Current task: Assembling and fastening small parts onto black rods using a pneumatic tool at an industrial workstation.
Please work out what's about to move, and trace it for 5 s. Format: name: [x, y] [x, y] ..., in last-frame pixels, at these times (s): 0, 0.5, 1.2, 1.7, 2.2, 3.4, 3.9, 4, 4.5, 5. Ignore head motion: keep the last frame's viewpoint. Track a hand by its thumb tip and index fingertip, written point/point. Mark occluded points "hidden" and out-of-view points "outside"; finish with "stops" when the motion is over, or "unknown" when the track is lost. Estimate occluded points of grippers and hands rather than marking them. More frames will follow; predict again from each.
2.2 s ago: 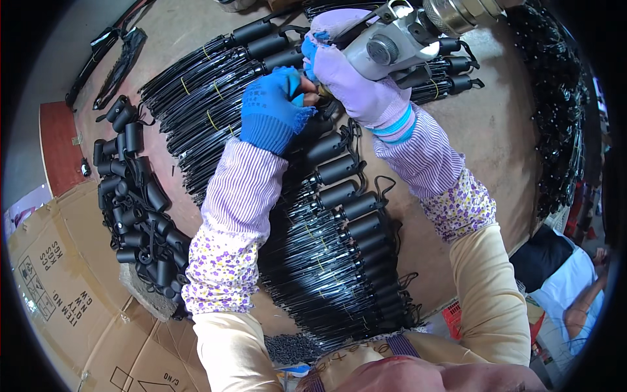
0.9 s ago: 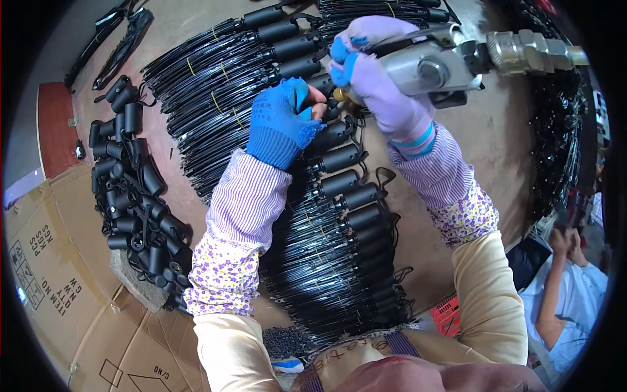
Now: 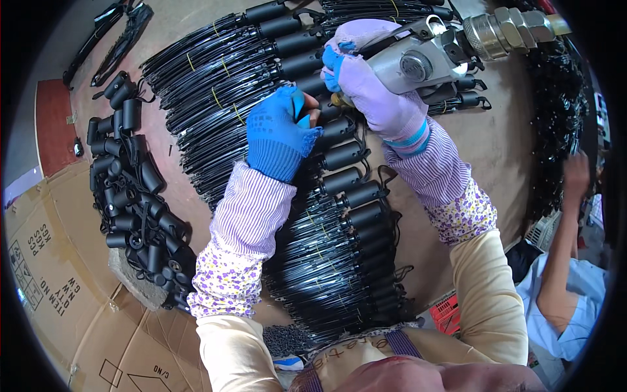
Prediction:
silver pneumatic tool with brass tip: [408, 65] [400, 69] [435, 72] [433, 118] [425, 107] [428, 96] [443, 121] [443, 124] [436, 116] [427, 111]
left hand: [312, 120]/[311, 111] [316, 118]/[316, 107] [316, 114]/[315, 107] [331, 145]/[334, 131] [325, 136]/[326, 121] [332, 117]/[334, 111] [339, 143]/[334, 142] [340, 146]/[332, 145] [334, 143]/[332, 133] [335, 129]/[335, 118]
right hand: [329, 71]/[326, 47] [331, 65]/[324, 72] [349, 70]/[342, 70] [346, 102]/[346, 102] [350, 100]/[352, 103] [365, 83]/[365, 94] [377, 119]/[383, 109] [373, 124]/[378, 116] [377, 116]/[381, 123] [360, 105]/[361, 105]

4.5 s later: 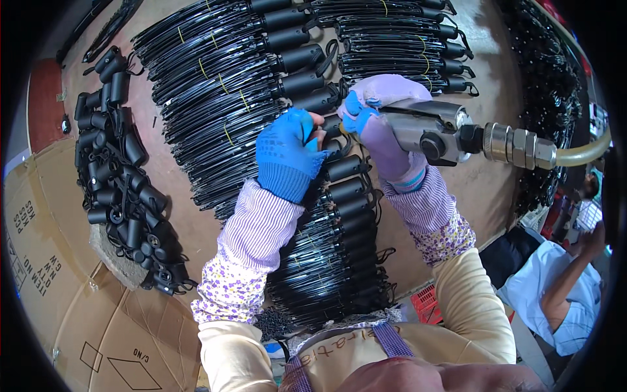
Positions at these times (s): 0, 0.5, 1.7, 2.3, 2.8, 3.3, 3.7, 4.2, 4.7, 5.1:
silver pneumatic tool with brass tip: [421, 129] [414, 122] [425, 72] [414, 103] [417, 112] [436, 105] [449, 137] [436, 143] [432, 143] [424, 152]
left hand: [318, 141]/[317, 130] [321, 127]/[322, 115] [321, 103]/[319, 95] [331, 122]/[331, 114] [335, 114]/[336, 107] [336, 112]/[338, 106] [348, 130]/[350, 123] [340, 141]/[343, 129] [333, 148]/[336, 134] [328, 140]/[331, 132]
right hand: [362, 121]/[365, 128] [347, 108]/[348, 108] [352, 65]/[344, 58] [351, 96]/[343, 83] [357, 94]/[353, 86] [376, 80]/[369, 72] [391, 112]/[391, 95] [370, 122]/[374, 110] [355, 135]/[353, 120] [368, 127]/[366, 122]

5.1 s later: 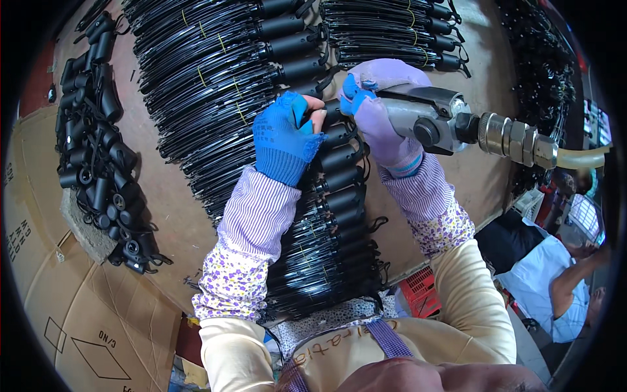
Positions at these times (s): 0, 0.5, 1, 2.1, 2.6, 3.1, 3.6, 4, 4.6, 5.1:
silver pneumatic tool with brass tip: [417, 118] [417, 116] [451, 116] [426, 142] [443, 135] [434, 149] [425, 148] [458, 139] [422, 147] [411, 140]
left hand: [317, 119]/[319, 110] [325, 116]/[327, 111] [325, 124]/[327, 119] [327, 140]/[328, 126] [331, 136]/[333, 127] [335, 138]/[339, 128] [338, 136]/[340, 130] [326, 138]/[328, 129] [317, 147]/[319, 138] [330, 153]/[331, 121]
right hand: [360, 93]/[357, 88] [358, 95]/[355, 97] [381, 99]/[381, 76] [370, 131]/[369, 119] [383, 125]/[379, 106] [368, 124]/[370, 122] [360, 118]/[361, 132] [386, 121]/[388, 102] [355, 132]/[359, 123] [342, 126]/[346, 124]

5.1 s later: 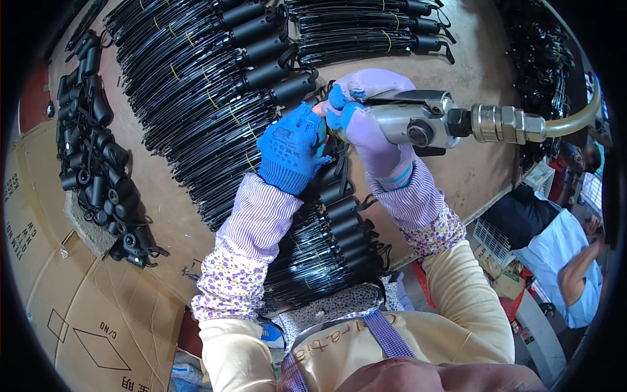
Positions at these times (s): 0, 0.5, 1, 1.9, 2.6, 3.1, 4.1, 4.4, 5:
silver pneumatic tool with brass tip: [409, 120] [412, 124] [422, 104] [439, 123] [430, 127] [431, 128] [443, 162] [452, 165] [427, 153]
left hand: [331, 141]/[330, 109] [320, 135]/[317, 130] [335, 118]/[336, 111] [325, 126]/[324, 120] [321, 130]/[323, 115] [335, 123]/[336, 117] [338, 150]/[336, 137] [339, 156]/[346, 134] [326, 146]/[323, 130]
right hand: [338, 111]/[341, 108] [347, 104]/[337, 104] [361, 89]/[357, 82] [364, 104]/[358, 86] [359, 106]/[356, 91] [369, 108]/[364, 94] [381, 141]/[387, 121] [378, 141]/[382, 120] [353, 137]/[349, 122]

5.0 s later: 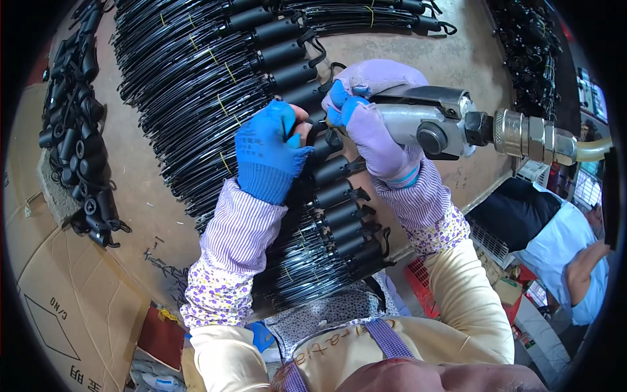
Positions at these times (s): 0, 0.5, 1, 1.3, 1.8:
silver pneumatic tool with brass tip: [419, 122] [428, 93] [409, 71] [432, 125] [442, 126]
left hand: [310, 133]/[307, 115] [327, 104]/[325, 101] [317, 97]/[314, 96] [305, 103]/[306, 96] [322, 132]/[333, 102]
right hand: [336, 110]/[331, 93] [350, 88]/[344, 82] [344, 65]/[344, 55] [359, 119]/[356, 106] [370, 108]/[369, 79]

